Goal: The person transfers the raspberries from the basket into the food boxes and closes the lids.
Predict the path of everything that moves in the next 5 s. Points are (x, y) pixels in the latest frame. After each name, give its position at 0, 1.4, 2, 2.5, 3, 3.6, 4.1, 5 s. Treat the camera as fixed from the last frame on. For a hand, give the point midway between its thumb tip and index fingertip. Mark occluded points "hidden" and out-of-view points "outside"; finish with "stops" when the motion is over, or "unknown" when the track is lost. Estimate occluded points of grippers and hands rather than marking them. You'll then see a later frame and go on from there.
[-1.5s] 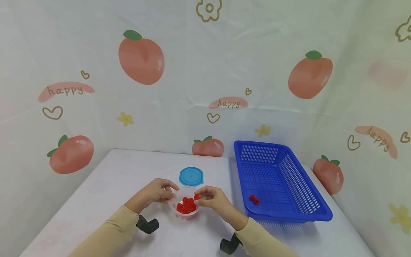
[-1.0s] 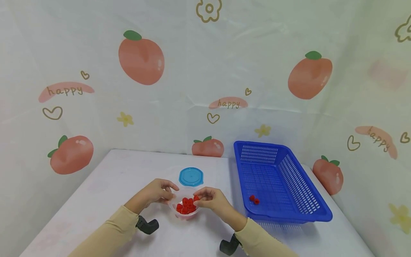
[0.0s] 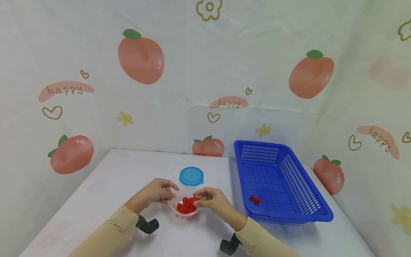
red raspberry: (252, 198) (252, 198) (252, 198) (252, 198) (252, 198) (252, 198) (252, 198) (259, 158)
right hand: (192, 201) (209, 186) (246, 155) (252, 165) (251, 192) (250, 199) (251, 200) (256, 159)

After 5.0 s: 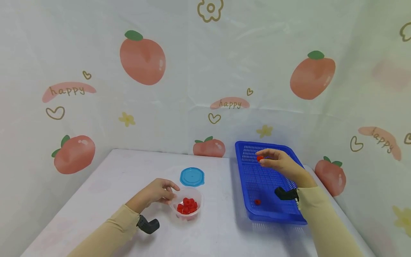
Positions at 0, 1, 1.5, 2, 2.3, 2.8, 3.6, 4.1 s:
red raspberry: (260, 158) (229, 168) (206, 187) (198, 195) (197, 196) (197, 197) hidden hidden
right hand: (257, 160) (226, 170) (201, 188) (194, 197) stops

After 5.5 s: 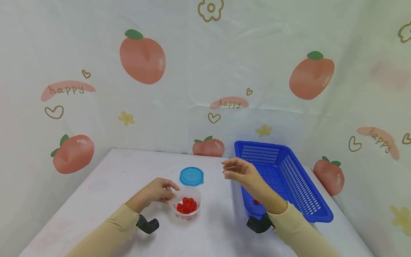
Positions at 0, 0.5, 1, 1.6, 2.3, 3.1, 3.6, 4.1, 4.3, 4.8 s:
red raspberry: (256, 201) (256, 201) (256, 201) (256, 202) (252, 185) (247, 157) (229, 162) (210, 177) (205, 183) (199, 189)
right hand: (221, 171) (248, 160) (250, 188) (255, 204) (250, 190) (243, 159) (226, 162) (207, 179) (201, 185) (194, 191)

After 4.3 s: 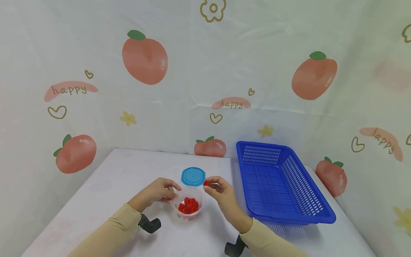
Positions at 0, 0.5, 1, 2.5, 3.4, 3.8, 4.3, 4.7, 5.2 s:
red raspberry: (207, 183) (201, 189) (198, 193) hidden hidden hidden hidden hidden hidden
left hand: (177, 195) (176, 194) (177, 194) (177, 194) (174, 187) (177, 167) (179, 159) (178, 166) (178, 168)
right hand: (203, 185) (196, 191) (193, 195) (193, 197) (196, 175) (198, 155) (203, 160) (203, 166) (204, 170)

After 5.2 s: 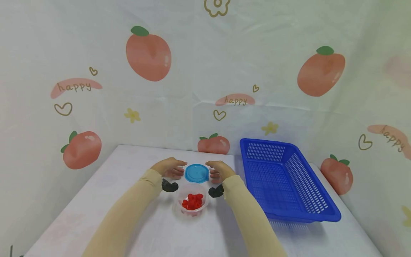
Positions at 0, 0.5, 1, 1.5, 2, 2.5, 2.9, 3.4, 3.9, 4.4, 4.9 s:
light blue plastic lid: (196, 173) (196, 174) (196, 173) (195, 169) (195, 163) (196, 160) (197, 160) (198, 166) (196, 174) (195, 183) (193, 193)
left hand: (181, 165) (182, 165) (181, 165) (183, 168) (182, 162) (183, 159) (184, 159) (184, 164) (182, 171) (180, 182) (179, 190)
right hand: (207, 167) (206, 168) (207, 169) (206, 167) (204, 163) (206, 159) (208, 157) (209, 165) (207, 172) (205, 181) (203, 190)

